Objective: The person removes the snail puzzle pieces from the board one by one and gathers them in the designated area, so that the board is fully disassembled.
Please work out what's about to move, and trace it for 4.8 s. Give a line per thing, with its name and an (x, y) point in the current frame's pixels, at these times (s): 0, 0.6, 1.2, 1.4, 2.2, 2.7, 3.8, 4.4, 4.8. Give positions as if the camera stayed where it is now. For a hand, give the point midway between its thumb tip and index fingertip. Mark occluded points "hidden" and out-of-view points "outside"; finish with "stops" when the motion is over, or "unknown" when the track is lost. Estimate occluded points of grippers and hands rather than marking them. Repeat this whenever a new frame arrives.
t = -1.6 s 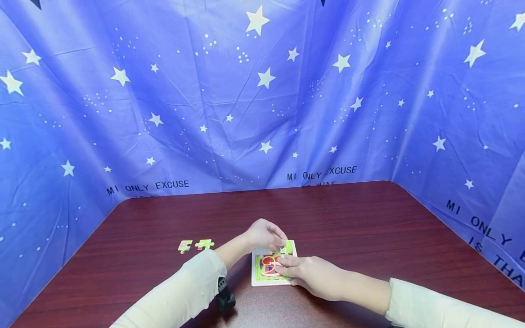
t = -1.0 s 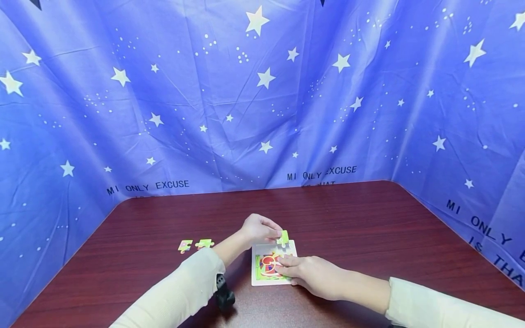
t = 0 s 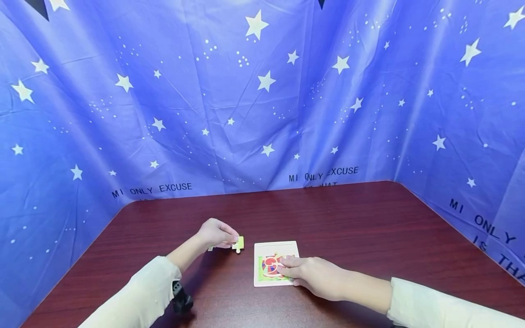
left hand: (241, 240) (234, 241) (234, 241) (234, 240) (267, 261) stops

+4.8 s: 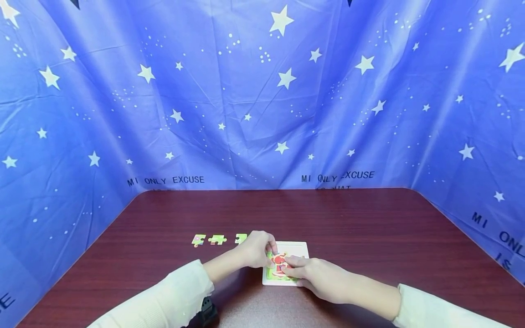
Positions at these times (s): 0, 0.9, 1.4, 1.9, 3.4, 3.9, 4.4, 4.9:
green and red edge puzzle piece: (275, 260) (275, 260) (275, 260) (270, 254) (201, 252) (191, 255) stops
left hand: (277, 263) (275, 265) (274, 264) (268, 253) (199, 252) (190, 254) stops

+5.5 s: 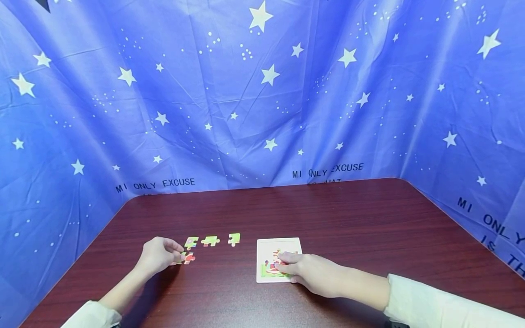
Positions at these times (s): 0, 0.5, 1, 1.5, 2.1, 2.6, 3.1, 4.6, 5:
multicolored snail shell puzzle piece: (276, 258) (276, 258) (276, 258) (276, 258) (276, 258) (276, 259) (275, 258) (268, 246) (257, 244)
left hand: (184, 258) (185, 254) (229, 250) (269, 255) (276, 260) (277, 261) (276, 260) (273, 243) (260, 241)

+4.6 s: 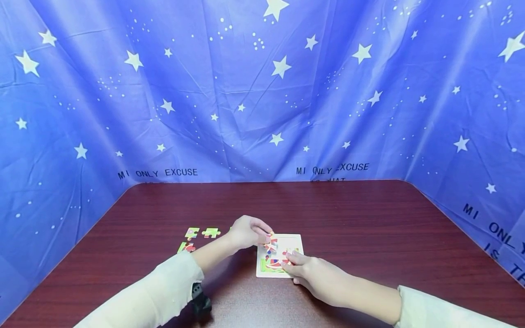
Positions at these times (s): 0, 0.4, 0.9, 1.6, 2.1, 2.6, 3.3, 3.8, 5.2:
multicolored snail shell puzzle piece: (271, 242) (260, 240) (245, 242) (217, 252) (209, 249) stops
left hand: (275, 240) (263, 237) (245, 238) (218, 247) (208, 247) (208, 245) (206, 245) (206, 244) (280, 264)

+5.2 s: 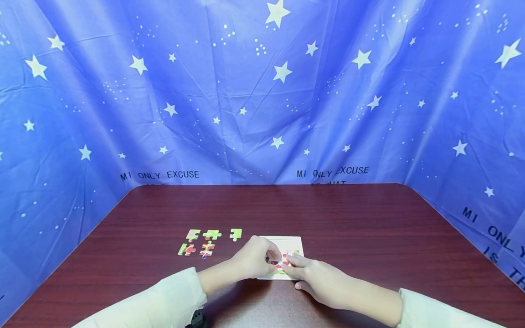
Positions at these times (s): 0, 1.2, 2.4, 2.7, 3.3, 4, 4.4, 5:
pale pink and green edge puzzle piece: (290, 254) (291, 255) (291, 254) (290, 253) (271, 245) (239, 249) (233, 249) (233, 251)
left hand: (280, 266) (292, 255) (293, 254) (292, 252) (271, 241) (240, 246) (234, 247) (235, 250)

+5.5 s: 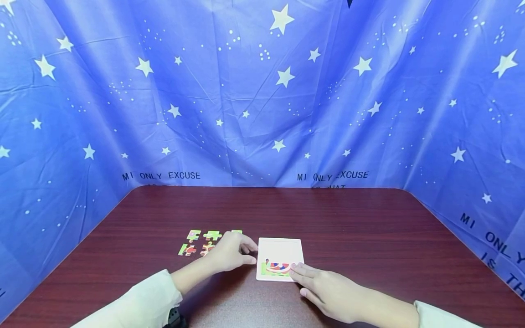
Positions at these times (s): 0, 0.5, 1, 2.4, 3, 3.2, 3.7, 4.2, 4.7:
green snail body corner puzzle piece: (268, 269) (268, 270) (268, 270) (266, 266) (265, 264) (264, 263) (261, 262) (232, 258) (202, 253)
left hand: (259, 258) (272, 268) (271, 269) (270, 267) (272, 264) (272, 263) (264, 259) (235, 254) (204, 250)
right hand: (298, 283) (298, 283) (298, 283) (285, 278) stops

